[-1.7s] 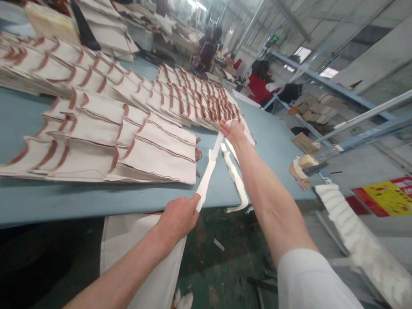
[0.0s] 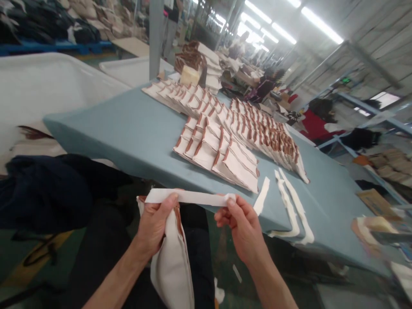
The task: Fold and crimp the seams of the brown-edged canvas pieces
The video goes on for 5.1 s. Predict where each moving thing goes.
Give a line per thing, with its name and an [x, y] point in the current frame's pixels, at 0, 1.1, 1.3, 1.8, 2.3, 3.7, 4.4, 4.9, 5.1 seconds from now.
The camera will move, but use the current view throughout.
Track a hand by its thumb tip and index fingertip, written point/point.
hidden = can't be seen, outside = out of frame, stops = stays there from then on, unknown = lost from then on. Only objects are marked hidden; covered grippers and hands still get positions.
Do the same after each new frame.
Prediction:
white tape strip: [190, 198] [188, 218] [185, 219] [156, 241] [160, 244] [177, 234] stops
brown-edged canvas pouch: [170, 256] [164, 262] [161, 262] [137, 265] [139, 264] [153, 240] stops
left hand: [182, 194]/[180, 198] [200, 235]/[199, 253] [193, 235]/[186, 260] [120, 239]/[127, 271] [132, 269]/[132, 285] [170, 237]/[175, 246] [166, 240]/[173, 243] [172, 237]/[171, 247] [173, 235]/[172, 246]
right hand: [227, 197]/[217, 200] [189, 219]/[184, 224] [187, 217]/[180, 226] [158, 236]/[158, 249] [158, 241]/[158, 252] [176, 227]/[177, 232] stops

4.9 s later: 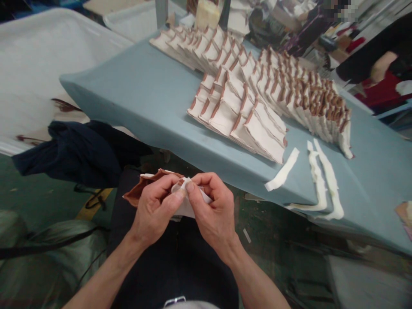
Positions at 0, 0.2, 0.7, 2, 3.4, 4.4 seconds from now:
white tape strip: [187, 191] [187, 190] [189, 191] [190, 209] [168, 265] [178, 259]
brown-edged canvas pouch: [169, 196] [170, 196] [170, 196] [181, 227] [160, 244] [170, 238]
left hand: [184, 191]/[184, 200] [185, 189]/[185, 199] [183, 189]/[187, 199] [173, 187]/[173, 200] [158, 214]/[163, 224] [163, 217]/[174, 203]
right hand: [186, 183]/[187, 189] [187, 184]/[188, 189] [187, 184]/[188, 190] [191, 212]/[195, 221] [159, 221]/[183, 217] [186, 223]/[189, 219]

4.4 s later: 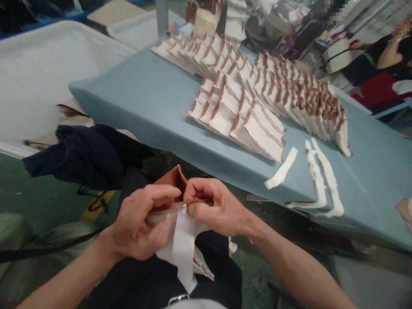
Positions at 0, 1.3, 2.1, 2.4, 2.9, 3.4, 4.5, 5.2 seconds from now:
white tape strip: [184, 247] [192, 248] [186, 242] [186, 243] [190, 243] [190, 244] [193, 251] [193, 255]
brown-edged canvas pouch: [176, 228] [192, 217] [192, 218] [190, 218] [187, 216] [188, 217] [191, 218] [200, 231]
left hand: [168, 210]/[179, 197] [196, 198]/[178, 218] [193, 204]/[188, 211] [194, 203]/[189, 214] [196, 200]/[193, 213] [196, 202]/[188, 217] [196, 214]/[179, 232] [196, 215]/[184, 236]
right hand: [191, 215]/[193, 211] [201, 206]/[204, 212] [198, 196]/[198, 199] [196, 195]/[199, 203] [201, 191]/[203, 206] [201, 199]/[199, 207] [205, 204]/[205, 216] [202, 205]/[211, 224]

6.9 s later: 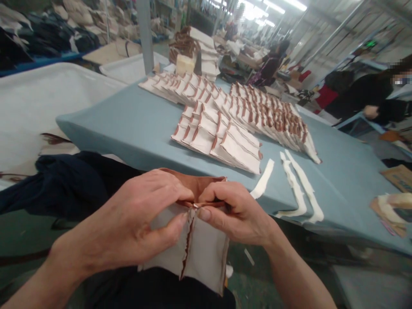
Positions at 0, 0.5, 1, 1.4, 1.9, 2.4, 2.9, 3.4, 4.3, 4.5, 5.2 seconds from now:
brown-edged canvas pouch: [185, 236] [184, 241] [175, 239] [167, 235] [170, 239] [168, 241] [168, 242] [173, 238] [173, 242] [168, 242] [168, 238]
left hand: [180, 209]/[193, 206] [177, 204]/[178, 221] [177, 205]/[177, 222] [178, 204]/[178, 221] [177, 220]/[170, 228] [169, 215]/[171, 227] [171, 217]/[173, 225] [169, 207]/[173, 213] [175, 213]/[169, 224] [170, 215]/[162, 225] [173, 214]/[169, 224]
right hand: [191, 214]/[204, 219] [185, 215]/[198, 218] [185, 213]/[195, 216] [186, 210]/[191, 211] [182, 218]/[189, 224] [179, 218]/[188, 222] [179, 218]/[188, 222] [179, 214]/[188, 217] [176, 219]/[190, 221] [170, 221]/[188, 223] [185, 213]/[182, 217]

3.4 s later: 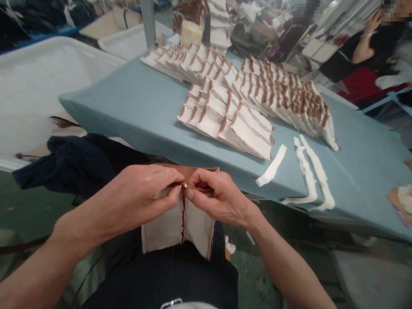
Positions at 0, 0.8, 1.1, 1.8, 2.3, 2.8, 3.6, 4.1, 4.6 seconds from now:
brown-edged canvas pouch: [180, 216] [179, 220] [175, 219] [174, 216] [172, 216] [172, 220] [182, 228] stops
left hand: [175, 187]/[180, 192] [181, 192]/[175, 203] [176, 194]/[168, 203] [179, 193]/[175, 203] [178, 195]/[177, 204] [175, 187]/[172, 200] [168, 196]/[175, 204] [160, 190]/[171, 200] [167, 194]/[172, 202]
right hand: [186, 194]/[194, 197] [182, 199]/[196, 201] [177, 199]/[195, 203] [192, 193]/[188, 196] [196, 192]/[189, 200] [187, 194]/[190, 195] [179, 201]/[192, 203] [179, 184]/[192, 197] [173, 183]/[196, 197]

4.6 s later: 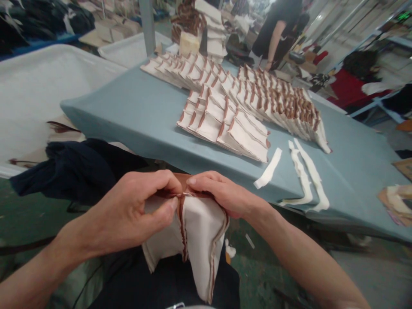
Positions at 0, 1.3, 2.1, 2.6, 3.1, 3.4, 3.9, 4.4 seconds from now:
brown-edged canvas pouch: [185, 230] [187, 228] [195, 227] [187, 226] [186, 219] [193, 216] [194, 216] [194, 221]
left hand: [171, 196]/[177, 204] [171, 203]/[171, 215] [181, 201]/[180, 212] [183, 193]/[178, 203] [186, 194]/[180, 206] [187, 199]/[182, 205] [180, 198]/[175, 214] [182, 203]/[188, 206]
right hand: [178, 186]/[199, 199] [190, 209]/[203, 210] [188, 206]/[207, 209] [195, 195]/[205, 207] [198, 196]/[199, 207] [199, 198]/[196, 208] [195, 208]/[195, 212] [194, 208]/[201, 211]

